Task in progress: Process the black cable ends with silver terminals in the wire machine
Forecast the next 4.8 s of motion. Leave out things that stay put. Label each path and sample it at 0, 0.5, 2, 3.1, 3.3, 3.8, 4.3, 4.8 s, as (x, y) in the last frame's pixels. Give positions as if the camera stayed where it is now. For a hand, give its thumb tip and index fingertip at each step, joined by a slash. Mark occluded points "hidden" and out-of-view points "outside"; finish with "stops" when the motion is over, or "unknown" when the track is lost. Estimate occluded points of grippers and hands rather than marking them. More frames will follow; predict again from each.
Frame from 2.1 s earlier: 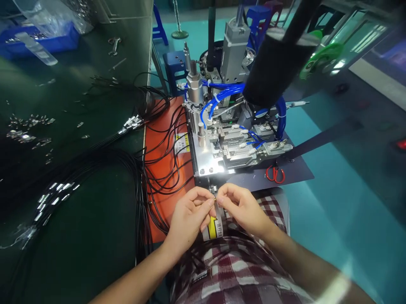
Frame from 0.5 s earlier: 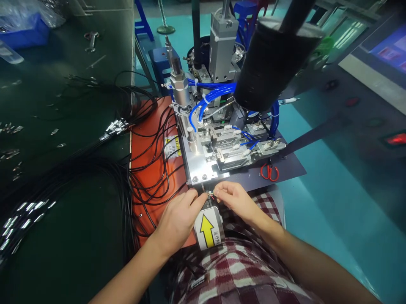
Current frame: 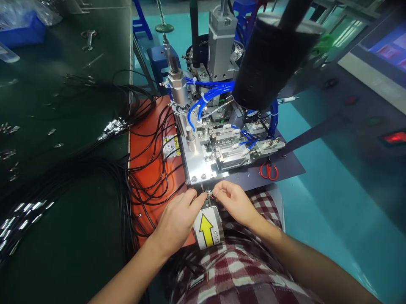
left hand: (197, 203)/(206, 195) (198, 204)/(207, 196) (198, 206)/(205, 197) (197, 206)/(205, 198) (197, 206)/(205, 197) (197, 205)/(206, 196) (198, 204)/(206, 195) (195, 212)/(208, 195)

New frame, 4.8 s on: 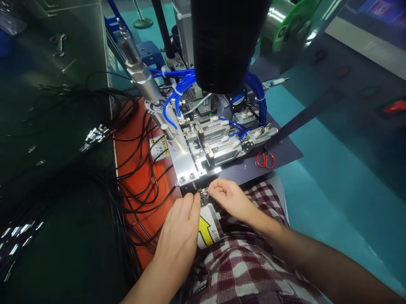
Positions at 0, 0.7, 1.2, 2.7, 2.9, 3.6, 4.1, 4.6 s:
black cable with stripped wire end: (202, 193) (203, 192) (202, 192) (166, 178) hidden hidden hidden hidden
black cable with stripped wire end: hidden hidden hidden hidden hidden (197, 214) (209, 213) (208, 214)
left hand: (190, 214)/(201, 195) (194, 209)/(203, 195) (195, 209)/(203, 194) (163, 194)/(173, 184) (149, 222)/(163, 215) (191, 232)/(193, 219) (206, 219)/(213, 214) (212, 221)/(214, 211)
right hand: (208, 191)/(209, 194) (205, 187)/(209, 193) (203, 186)/(210, 195) (244, 192)/(242, 196) (252, 204)/(252, 213) (218, 222)/(214, 214) (218, 218)/(221, 222) (209, 220)/(213, 224)

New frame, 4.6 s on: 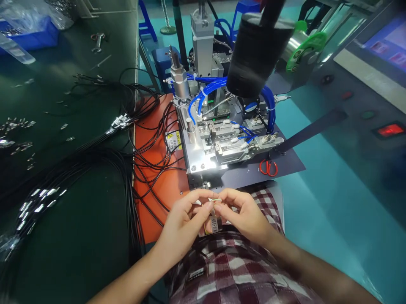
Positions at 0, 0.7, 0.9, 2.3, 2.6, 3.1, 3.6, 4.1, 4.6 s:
black cable with stripped wire end: (213, 200) (209, 200) (210, 200) (211, 202) (211, 203) (211, 203) (213, 213) (212, 206) (211, 203)
left hand: (216, 204)/(218, 199) (211, 200)/(209, 203) (213, 201)/(210, 205) (213, 203)/(210, 208) (213, 204)/(210, 208) (212, 204)/(209, 208) (216, 214)/(213, 217) (213, 205)/(211, 210) (212, 202)/(209, 206)
right hand: (212, 205)/(215, 210) (212, 201)/(213, 202) (212, 200)/(214, 201) (211, 204)/(214, 207) (213, 202)/(215, 208) (210, 205)/(214, 207) (213, 209)/(216, 211) (213, 206)/(216, 206) (211, 202)/(214, 205)

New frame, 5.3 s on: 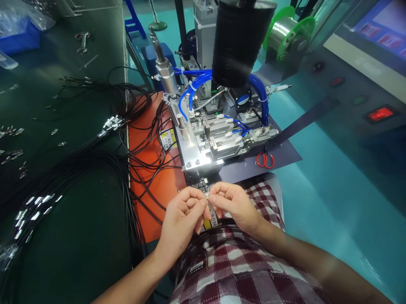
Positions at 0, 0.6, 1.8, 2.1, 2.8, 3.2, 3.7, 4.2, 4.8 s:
black cable with stripped wire end: (207, 198) (207, 199) (205, 182) stops
left hand: (208, 197)/(204, 202) (209, 198)/(206, 205) (196, 190)/(205, 184) stops
right hand: (208, 198)/(211, 201) (210, 196)/(210, 195) (207, 178)/(213, 184) (207, 177)/(211, 183) (208, 178)/(212, 182) stops

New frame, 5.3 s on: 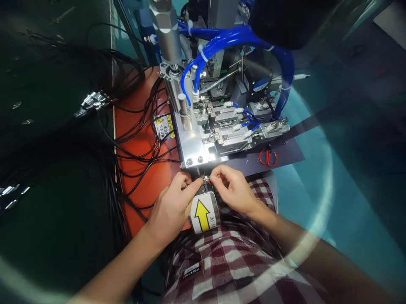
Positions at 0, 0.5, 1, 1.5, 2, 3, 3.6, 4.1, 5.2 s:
right hand: (213, 177)/(213, 182) (212, 177)/(211, 178) (212, 176)/(212, 180) (214, 176)/(215, 180) (212, 178)/(211, 181) (214, 177)/(213, 180) (209, 176)/(211, 182) (212, 173)/(211, 181) (202, 175)/(204, 178)

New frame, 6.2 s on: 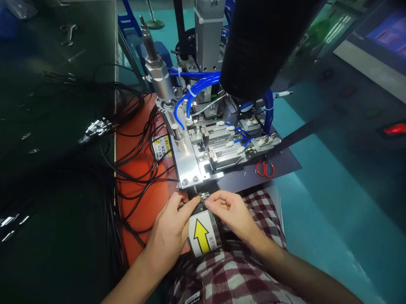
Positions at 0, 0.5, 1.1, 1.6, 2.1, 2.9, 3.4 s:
right hand: (206, 202)/(209, 207) (208, 196)/(210, 202) (205, 190)/(209, 198) (207, 187)/(209, 200) (211, 184)/(209, 196) (209, 184)/(210, 198) (207, 192)/(210, 198)

